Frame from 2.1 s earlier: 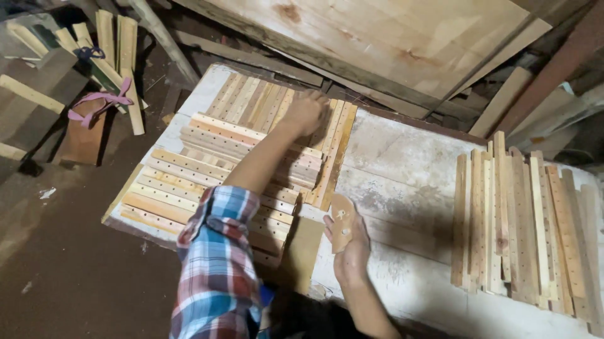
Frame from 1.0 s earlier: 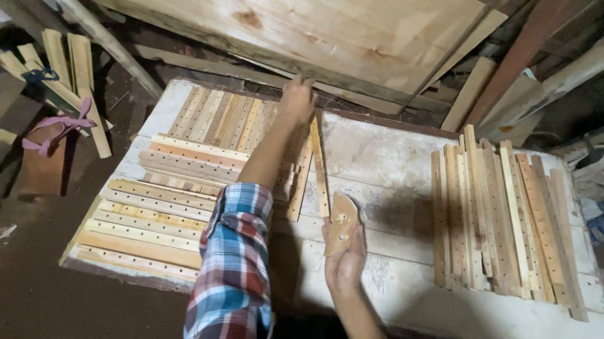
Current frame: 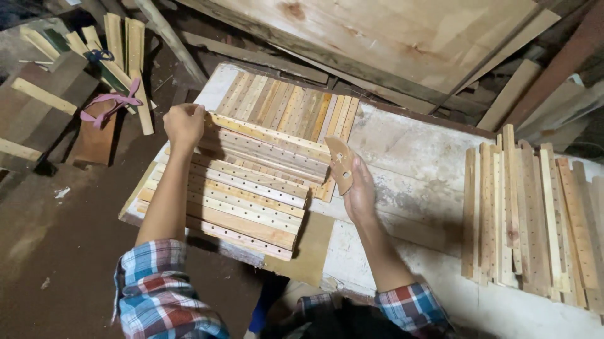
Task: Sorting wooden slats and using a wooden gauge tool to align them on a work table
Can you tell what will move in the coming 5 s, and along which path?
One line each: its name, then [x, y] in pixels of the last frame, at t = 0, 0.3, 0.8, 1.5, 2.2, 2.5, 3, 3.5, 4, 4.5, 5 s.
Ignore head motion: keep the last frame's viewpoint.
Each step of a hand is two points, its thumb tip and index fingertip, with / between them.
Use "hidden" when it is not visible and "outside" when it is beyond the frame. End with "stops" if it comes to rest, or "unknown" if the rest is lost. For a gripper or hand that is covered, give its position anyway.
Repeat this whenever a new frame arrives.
tan sandpaper piece with holes: [340, 164] [335, 161] [332, 162] [336, 215] [346, 208] [377, 198] [340, 148] [339, 148] [347, 154] [451, 265] [476, 285]
pale drilled wooden slat: [344, 135] [344, 135] [344, 135] [344, 135] [354, 143] [371, 129] [275, 125] [269, 134] [275, 131] stops
left hand: [201, 107]/[198, 107] [204, 118]/[199, 116] [207, 123]/[195, 114] [322, 104]/[339, 90] [351, 106]/[358, 95] [346, 84]/[343, 63] [212, 103]/[198, 97] [211, 111]/[201, 109] [222, 114]/[194, 98] [399, 247]/[402, 238] [449, 277]/[462, 254]
right hand: [358, 158]/[350, 147] [351, 156]/[345, 144] [348, 160]/[340, 148] [355, 212]/[345, 200] [364, 211]/[354, 200] [396, 200]/[390, 182] [361, 139]/[352, 130] [356, 139]/[349, 131] [361, 148]/[357, 139] [467, 278]/[446, 263] [494, 290]/[475, 280]

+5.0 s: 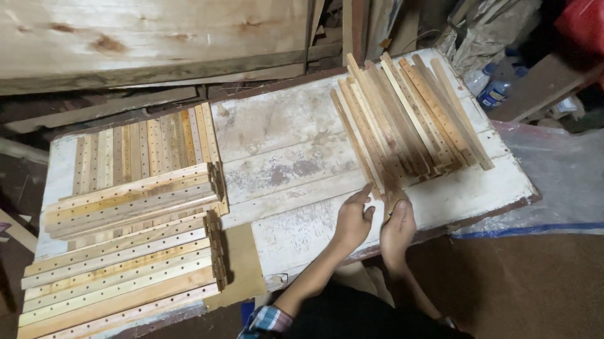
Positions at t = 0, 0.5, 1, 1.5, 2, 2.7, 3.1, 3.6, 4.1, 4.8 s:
tan sandpaper piece with holes: [392, 202] [371, 207] [327, 167] [332, 150] [284, 157] [338, 147] [248, 165] [298, 155] [321, 151] [261, 162]
light brown drilled wooden slat: [354, 141] [341, 147] [296, 178] [293, 167] stops
left hand: [371, 209]/[370, 184] [354, 204]/[349, 190] [253, 216]/[248, 201] [232, 189]/[235, 175] [236, 183]/[239, 171] [230, 182]/[234, 169] [230, 181]/[234, 169] [230, 183]/[232, 172] [230, 184]/[232, 172] [236, 182]/[237, 171]
right hand: [404, 199]/[389, 199] [388, 201]/[374, 199] [338, 181]/[330, 164] [329, 164]/[326, 148] [284, 178]/[278, 162] [336, 160]/[336, 148] [252, 190]/[246, 174] [296, 176]/[291, 162] [322, 169]/[318, 154] [262, 183]/[256, 171]

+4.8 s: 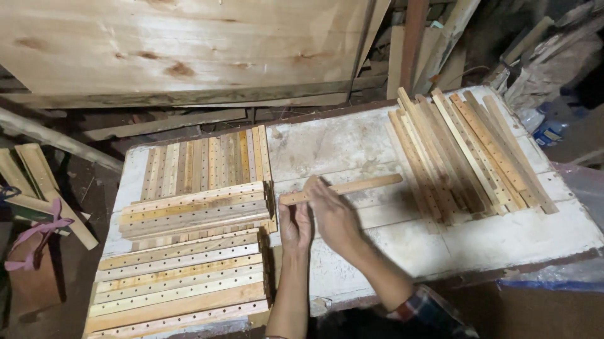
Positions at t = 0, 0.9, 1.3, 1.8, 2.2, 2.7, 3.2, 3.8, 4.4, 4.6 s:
tan sandpaper piece with holes: [312, 185] [352, 177] [294, 187] [370, 175] [353, 178] [292, 187] [326, 182] [365, 176] [385, 177] [297, 191]
right hand: [312, 204]/[307, 192] [349, 192]/[346, 180] [339, 195]/[335, 182] [366, 188]/[365, 170] [351, 194]/[346, 180] [298, 210]/[292, 196] [323, 198]/[318, 186] [361, 195]/[360, 183] [378, 188]/[382, 176] [303, 216]/[295, 201]

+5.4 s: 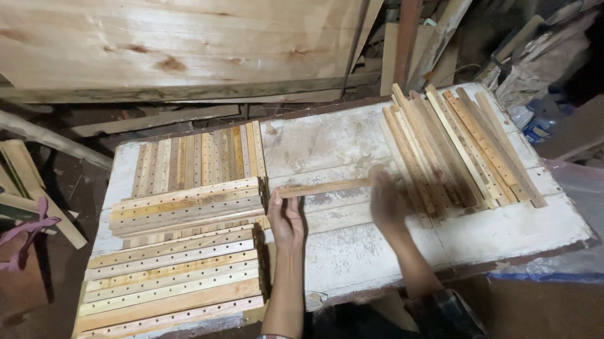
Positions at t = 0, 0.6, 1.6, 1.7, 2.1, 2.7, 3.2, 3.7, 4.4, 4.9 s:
tan sandpaper piece with holes: [377, 174] [389, 175] [292, 183] [321, 177] [320, 177] [362, 175] [386, 175] [332, 176] [345, 176] [285, 186]
right hand: [373, 185]/[373, 174] [384, 186]/[387, 175] [324, 196]/[316, 180] [321, 198]/[312, 182] [334, 193]/[333, 176] [360, 193]/[361, 176] [380, 188]/[382, 174] [329, 193]/[328, 183] [342, 193]/[337, 178] [306, 202]/[303, 187]

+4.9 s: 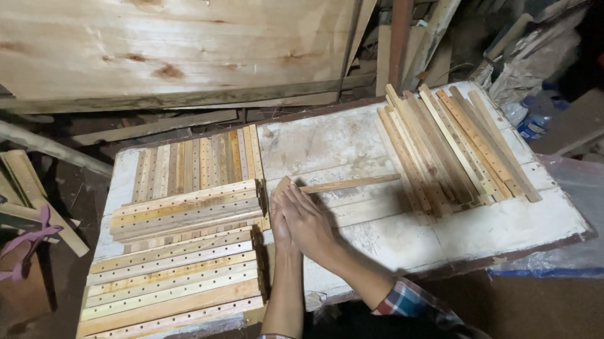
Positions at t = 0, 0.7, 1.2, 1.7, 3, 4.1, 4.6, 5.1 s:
tan sandpaper piece with holes: [283, 186] [291, 183] [389, 181] [298, 181] [303, 180] [388, 173] [341, 177] [284, 185]
right hand: [304, 201]/[300, 186] [312, 199]/[306, 183] [382, 195]/[387, 182] [300, 202]/[297, 187] [307, 201]/[302, 185] [383, 185]/[384, 174] [338, 192]/[338, 180] [293, 208]/[287, 193]

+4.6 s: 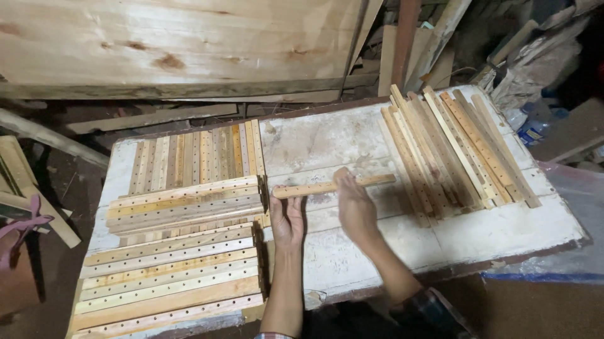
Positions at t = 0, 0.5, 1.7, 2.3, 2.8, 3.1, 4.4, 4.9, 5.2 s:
tan sandpaper piece with holes: [342, 176] [285, 183] [291, 183] [387, 173] [388, 172] [375, 175] [392, 175] [352, 174] [349, 174]
right hand: [338, 192]/[338, 180] [294, 206]/[288, 192] [299, 208]/[293, 195] [382, 187]/[385, 177] [383, 187]/[385, 175] [366, 188]/[366, 177] [382, 190]/[382, 173] [350, 192]/[347, 177] [348, 191]/[342, 179]

